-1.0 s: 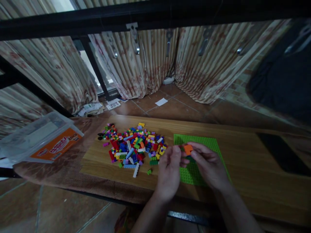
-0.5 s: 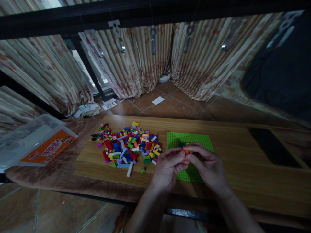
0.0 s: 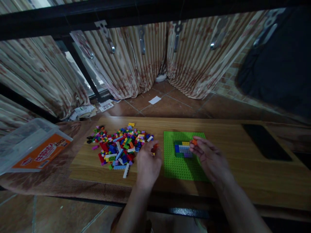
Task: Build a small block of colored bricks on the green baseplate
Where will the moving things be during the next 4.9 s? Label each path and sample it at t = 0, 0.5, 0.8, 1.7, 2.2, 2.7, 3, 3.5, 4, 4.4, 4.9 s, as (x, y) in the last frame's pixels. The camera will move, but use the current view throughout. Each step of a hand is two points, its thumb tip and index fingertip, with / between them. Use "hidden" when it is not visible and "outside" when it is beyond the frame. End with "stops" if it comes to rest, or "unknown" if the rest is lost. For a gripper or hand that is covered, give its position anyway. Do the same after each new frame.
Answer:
orange brick: (194, 142) (189, 144) (187, 145) (140, 131) (144, 132) (147, 133) stops
yellow rectangular brick: (131, 125) (131, 125) (131, 125) (135, 130) (137, 134) (147, 122) (190, 135) (183, 139) (185, 140) (182, 142) (178, 146)
left hand: (159, 147)/(160, 142) (139, 151)/(143, 143) (153, 148)/(158, 142) (136, 141)/(140, 137) (123, 137)/(125, 134) (130, 137)/(132, 135) (155, 142)/(158, 140) (173, 147)/(173, 139) stops
right hand: (199, 141)/(195, 139) (194, 144)/(193, 141) (185, 144)/(183, 142) (137, 136)/(134, 136) (138, 137)/(135, 132) (148, 124)/(148, 120) (189, 137)/(190, 129) (184, 142)/(183, 138) (185, 143)/(185, 140) (178, 149)/(177, 147) (179, 150)/(178, 141)

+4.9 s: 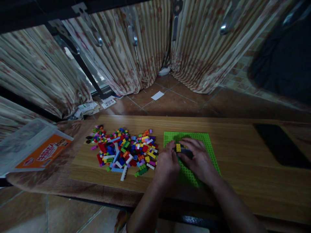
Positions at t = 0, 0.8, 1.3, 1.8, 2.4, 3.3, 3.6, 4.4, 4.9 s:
left hand: (174, 151)/(175, 142) (171, 151)/(165, 139) (173, 151)/(168, 140) (174, 152)/(169, 140) (174, 152)/(169, 140) (176, 154)/(170, 140) (176, 154)/(169, 139) (146, 142)/(146, 132) (147, 140)/(148, 138)
right hand: (179, 152)/(179, 143) (178, 151)/(179, 144) (179, 151)/(179, 144) (179, 151)/(179, 144) (179, 150)/(179, 145) (178, 149)/(178, 143) (184, 147)/(185, 139) (188, 149)/(187, 145) (188, 148)/(186, 145)

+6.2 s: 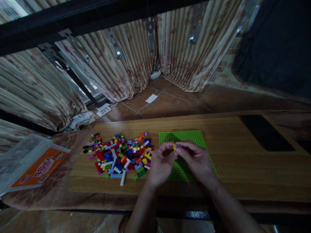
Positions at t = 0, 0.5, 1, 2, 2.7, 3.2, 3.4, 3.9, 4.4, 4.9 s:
small orange square brick: (177, 151) (180, 154) (180, 150) (190, 143) (183, 144) (178, 140) (176, 139) (175, 139) (176, 141) (176, 144)
small light purple brick: (178, 146) (180, 147) (185, 147) (191, 147) (192, 147) (188, 143) hidden hidden hidden hidden
thin yellow plate: (174, 147) (176, 149) (174, 146) (166, 143) (162, 153) (166, 154) (165, 154) (162, 154) hidden hidden
left hand: (180, 151)/(178, 149) (180, 151)/(178, 148) (179, 148)/(176, 146) (169, 144)/(167, 140) (169, 149)/(169, 145) (172, 151)/(170, 145) (170, 149)/(168, 145) (162, 144)/(164, 143) (150, 144)/(151, 140) (147, 142)/(147, 139)
right hand: (177, 149)/(176, 146) (179, 147)/(178, 145) (185, 144)/(180, 143) (194, 140)/(188, 138) (183, 145)/(180, 143) (178, 141)/(176, 139) (179, 140)/(176, 140) (178, 140)/(176, 137) (178, 142)/(176, 141) (178, 145)/(175, 144)

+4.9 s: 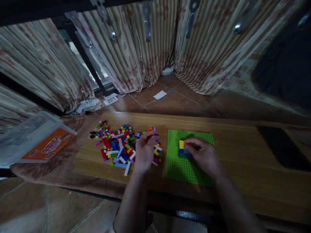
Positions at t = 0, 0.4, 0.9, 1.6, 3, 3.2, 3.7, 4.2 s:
small light purple brick: hidden (197, 144) (197, 143) (198, 145) (191, 147) (191, 146) (186, 148) (185, 147)
right hand: (187, 145)/(184, 143) (186, 144)/(183, 137) (186, 144)/(183, 137) (199, 144)/(196, 140) (191, 149)/(189, 144) (191, 149)/(190, 144) (186, 148)/(185, 147) (186, 148)/(186, 145)

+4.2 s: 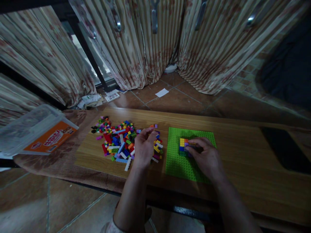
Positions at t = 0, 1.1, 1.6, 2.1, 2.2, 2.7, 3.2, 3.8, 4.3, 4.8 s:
thin yellow plate: hidden hidden (162, 143) (166, 140) (170, 142) (160, 138) hidden hidden hidden hidden
long thin yellow plate: hidden hidden (164, 151) (171, 149) (174, 151) (172, 153) (159, 147) hidden hidden hidden
small lime green brick: hidden hidden hidden hidden hidden hidden hidden (138, 133) (177, 142) (183, 148)
dark green brick: hidden hidden hidden hidden hidden hidden hidden (135, 135) (173, 145) hidden
left hand: (157, 132)/(156, 129) (159, 133)/(158, 129) (166, 134)/(167, 133) (160, 134)/(168, 133) (165, 135)/(172, 134) (162, 140)/(167, 133) (142, 139)/(146, 134) (137, 138)/(139, 130) (177, 152)/(178, 140) (186, 148)/(183, 148)
right hand: (187, 146)/(188, 143) (187, 141)/(188, 137) (190, 139)/(189, 135) (176, 154)/(177, 147) (176, 154)/(177, 148) (170, 156)/(172, 151) (160, 154)/(161, 149) (164, 150)/(164, 147) (178, 145)/(177, 141) (180, 152)/(179, 146)

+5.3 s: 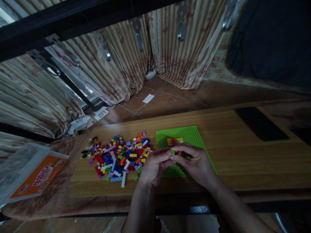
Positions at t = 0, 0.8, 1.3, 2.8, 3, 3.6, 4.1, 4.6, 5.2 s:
small lime green brick: (173, 153) (180, 145) (189, 137) (177, 139) (177, 139) (178, 140) hidden hidden hidden
dark green brick: hidden (170, 150) (162, 153) (154, 149) (155, 149) (163, 149) (168, 148) (170, 148) (174, 149)
left hand: (173, 152)/(176, 150) (167, 148)/(172, 146) (163, 146)/(165, 145) (163, 147)/(162, 145) (163, 146)/(163, 145) (161, 146)/(163, 143) (167, 147)/(166, 142) (171, 147)/(170, 142) (179, 149)/(179, 153)
right hand: (172, 157)/(170, 152) (179, 148)/(180, 141) (188, 140)/(188, 135) (179, 139)/(176, 138) (179, 139)/(176, 138) (178, 139)/(176, 138) (176, 146)/(173, 140) (179, 144)/(177, 141) (179, 152)/(176, 150)

